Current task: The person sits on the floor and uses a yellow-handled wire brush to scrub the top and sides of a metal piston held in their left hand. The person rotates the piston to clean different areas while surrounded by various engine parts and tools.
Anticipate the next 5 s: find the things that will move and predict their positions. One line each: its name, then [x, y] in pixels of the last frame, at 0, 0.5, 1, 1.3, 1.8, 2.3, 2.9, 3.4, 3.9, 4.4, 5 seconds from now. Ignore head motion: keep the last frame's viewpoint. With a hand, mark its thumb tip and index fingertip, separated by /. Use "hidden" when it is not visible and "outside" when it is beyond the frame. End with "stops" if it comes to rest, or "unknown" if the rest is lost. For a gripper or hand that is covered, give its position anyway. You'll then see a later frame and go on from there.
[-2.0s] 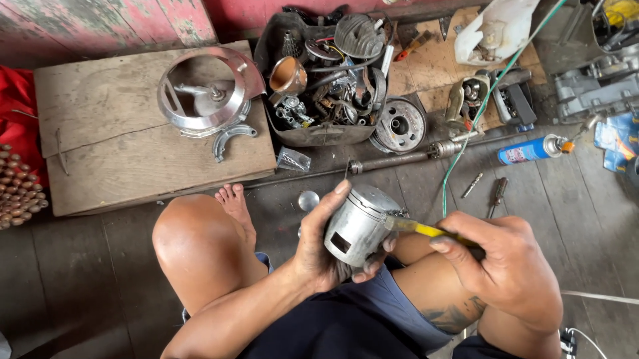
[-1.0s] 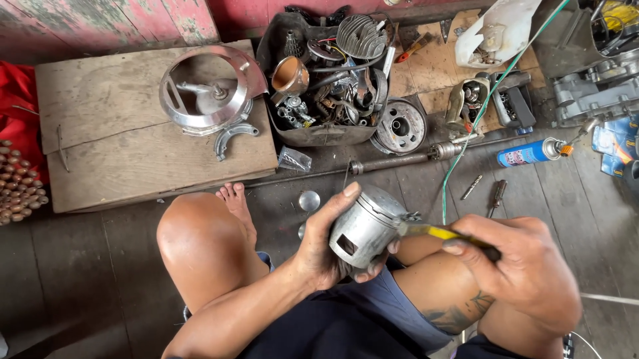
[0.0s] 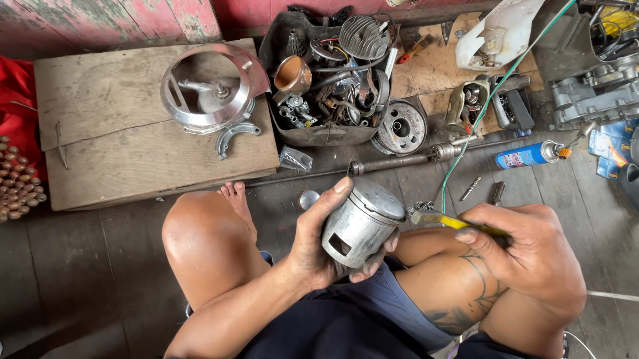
silver metal piston: [361, 223] [369, 226] [366, 225] [381, 234] [380, 219] stops
yellow-handled wire brush: [459, 224] [447, 234] [454, 232] [455, 214] [450, 218] [445, 219] [434, 235] [442, 224] [446, 218] [433, 237] [431, 240]
left hand: [346, 179]/[400, 221] [357, 185]/[403, 226] [349, 184]/[402, 219] [373, 211]/[389, 223] [399, 245]/[397, 186] [388, 242]/[395, 184] [389, 239]/[394, 183] [389, 241]/[396, 183] [394, 237]/[397, 183] [397, 241]/[396, 186] [390, 246]/[398, 187]
right hand: [461, 234]/[466, 234] [447, 246]/[449, 243] [455, 243]/[455, 243] [456, 224]/[466, 227] [448, 228]/[453, 225] [445, 231]/[452, 232] [435, 249]/[442, 246] [443, 238]/[451, 240] [446, 229]/[456, 234] [433, 248]/[444, 248] [435, 246]/[446, 244]

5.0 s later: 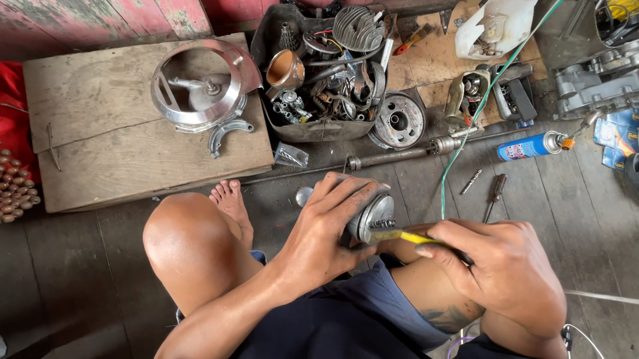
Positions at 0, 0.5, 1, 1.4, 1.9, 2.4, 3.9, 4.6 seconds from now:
yellow-handled wire brush: [420, 239] [427, 234] [417, 243] [431, 213] [432, 217] [429, 228] [437, 217] [436, 216]
left hand: [378, 246]/[384, 185] [373, 248]/[379, 184] [376, 239]/[379, 175] [368, 238]/[384, 186] [378, 236]/[384, 188] [374, 241]/[387, 190] [380, 235]/[382, 185] [386, 233]/[369, 176]
right hand: [425, 245]/[436, 243] [427, 245]/[432, 240] [420, 256]/[433, 258] [431, 225]/[443, 231] [433, 230]/[450, 237] [428, 242]/[441, 245] [437, 229]/[449, 234] [437, 229]/[448, 234]

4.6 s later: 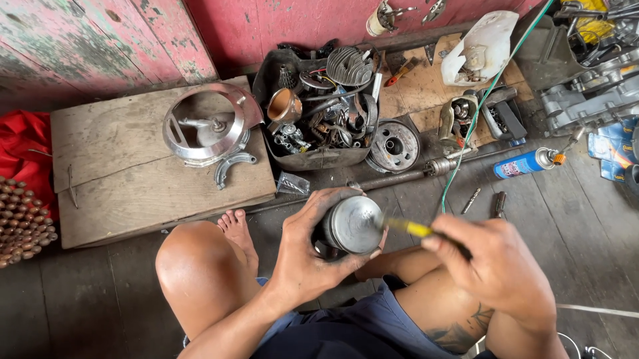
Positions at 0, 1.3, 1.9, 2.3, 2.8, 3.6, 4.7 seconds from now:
silver metal piston: [350, 225] [350, 227] [355, 231] [356, 230] [360, 235] [366, 237] [368, 239]
yellow-handled wire brush: [425, 231] [429, 240] [429, 233] [430, 238] [426, 241] [421, 249] [413, 267]
left hand: [375, 247]/[356, 195] [374, 256]/[357, 195] [383, 259]/[363, 202] [384, 256]/[364, 198] [390, 259]/[370, 202] [379, 251]/[375, 205] [378, 249]/[377, 206]
right hand: [426, 244]/[438, 248] [432, 250]/[450, 260] [432, 245]/[447, 253] [436, 250]/[447, 256] [428, 256]/[441, 260] [424, 264]/[436, 264] [416, 278]/[430, 279]

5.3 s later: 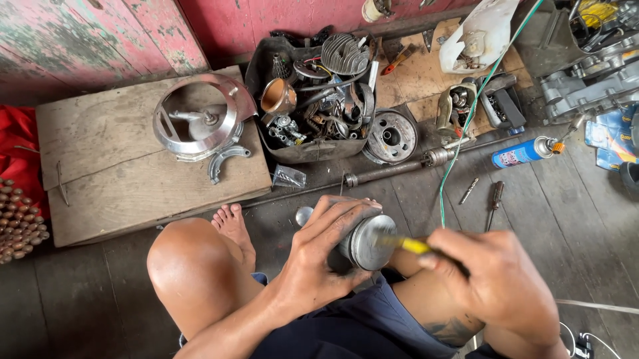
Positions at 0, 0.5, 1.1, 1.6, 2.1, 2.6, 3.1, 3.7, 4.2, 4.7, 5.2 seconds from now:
silver metal piston: [364, 243] [361, 242] [358, 242] [356, 239] [352, 236] [353, 236] [350, 235] [354, 236] [358, 237] [355, 233] [351, 228]
yellow-handled wire brush: [420, 247] [422, 250] [420, 250] [428, 236] [421, 249] [415, 267] [422, 241] [414, 260] [426, 234] [417, 249] [415, 255]
left hand: [381, 264]/[374, 208] [377, 260]/[371, 209] [375, 268]/[365, 207] [376, 263]/[365, 204] [372, 267]/[361, 200] [369, 264]/[361, 204] [375, 258]/[359, 202] [372, 265]/[363, 203] [387, 268]/[368, 205] [382, 263]/[364, 200] [374, 257]/[358, 194]
right hand: [422, 261]/[436, 263] [427, 259]/[432, 268] [428, 257]/[443, 269] [430, 248]/[445, 255] [422, 262]/[433, 263] [420, 272]/[414, 271] [426, 255]/[437, 255] [413, 273]/[423, 275] [431, 244]/[443, 248] [421, 264]/[433, 263] [420, 271]/[427, 271]

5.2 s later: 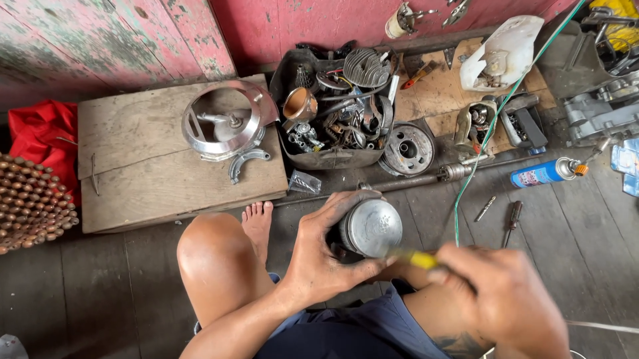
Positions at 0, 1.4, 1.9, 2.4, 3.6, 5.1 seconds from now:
silver metal piston: [368, 228] [360, 216] [365, 220] [368, 227] [373, 233] [373, 237]
yellow-handled wire brush: [429, 262] [442, 229] [433, 232] [428, 257] [439, 225] [439, 246]
left hand: [390, 257]/[377, 196] [386, 239]/[362, 188] [389, 247]/[368, 192] [388, 258]/[373, 200] [390, 263]/[376, 204] [388, 269]/[382, 208]
right hand: [433, 278]/[440, 279] [451, 249]/[438, 219] [449, 250]/[445, 243] [442, 274]/[433, 260] [453, 244]/[441, 223] [447, 267]/[443, 259]

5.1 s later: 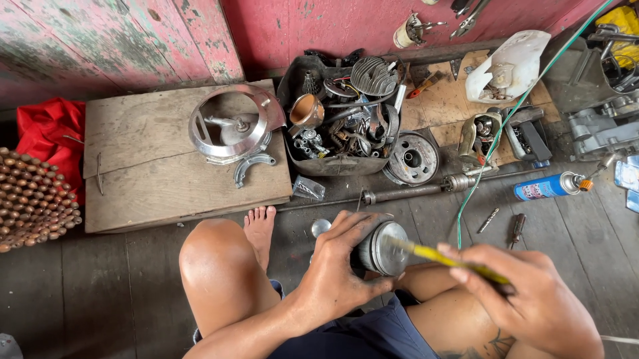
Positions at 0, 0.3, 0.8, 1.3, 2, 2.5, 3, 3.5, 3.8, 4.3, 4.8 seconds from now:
yellow-handled wire brush: [446, 259] [447, 244] [447, 251] [443, 270] [437, 277] [453, 250] [446, 272] [443, 273] [451, 249] [452, 253] [449, 275]
left hand: [395, 281]/[390, 219] [401, 281]/[389, 222] [397, 280]/[392, 222] [393, 274]/[392, 216] [390, 275]/[394, 215] [391, 272]/[392, 214] [393, 275]/[394, 217] [393, 274]/[392, 216] [391, 274]/[389, 213] [392, 253]/[390, 214] [357, 243]/[392, 217]
right hand: [455, 281]/[450, 272] [458, 264]/[449, 248] [460, 272]/[449, 259] [457, 290]/[445, 269] [455, 295]/[437, 269] [470, 267]/[466, 258] [462, 291]/[455, 278] [459, 290]/[453, 276] [468, 266]/[465, 259] [467, 271]/[463, 259] [471, 290]/[462, 278]

